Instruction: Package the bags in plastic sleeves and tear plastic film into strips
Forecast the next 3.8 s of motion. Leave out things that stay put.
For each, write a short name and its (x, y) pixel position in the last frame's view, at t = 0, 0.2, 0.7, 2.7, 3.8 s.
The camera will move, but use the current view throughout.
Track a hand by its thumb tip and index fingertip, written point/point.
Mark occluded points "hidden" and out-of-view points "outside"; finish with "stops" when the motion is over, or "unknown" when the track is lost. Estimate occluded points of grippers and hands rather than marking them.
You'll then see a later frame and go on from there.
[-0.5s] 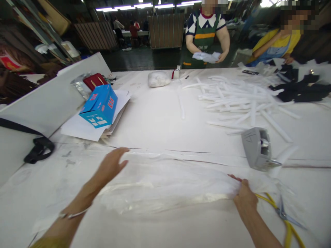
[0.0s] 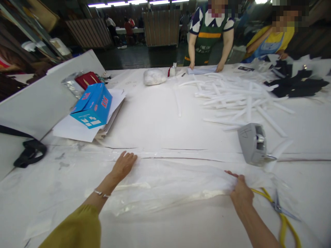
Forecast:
left hand: (128, 159)/(135, 159) (128, 159)/(134, 151) (159, 162)/(161, 160) (153, 159)/(153, 158) (148, 165)/(148, 167)

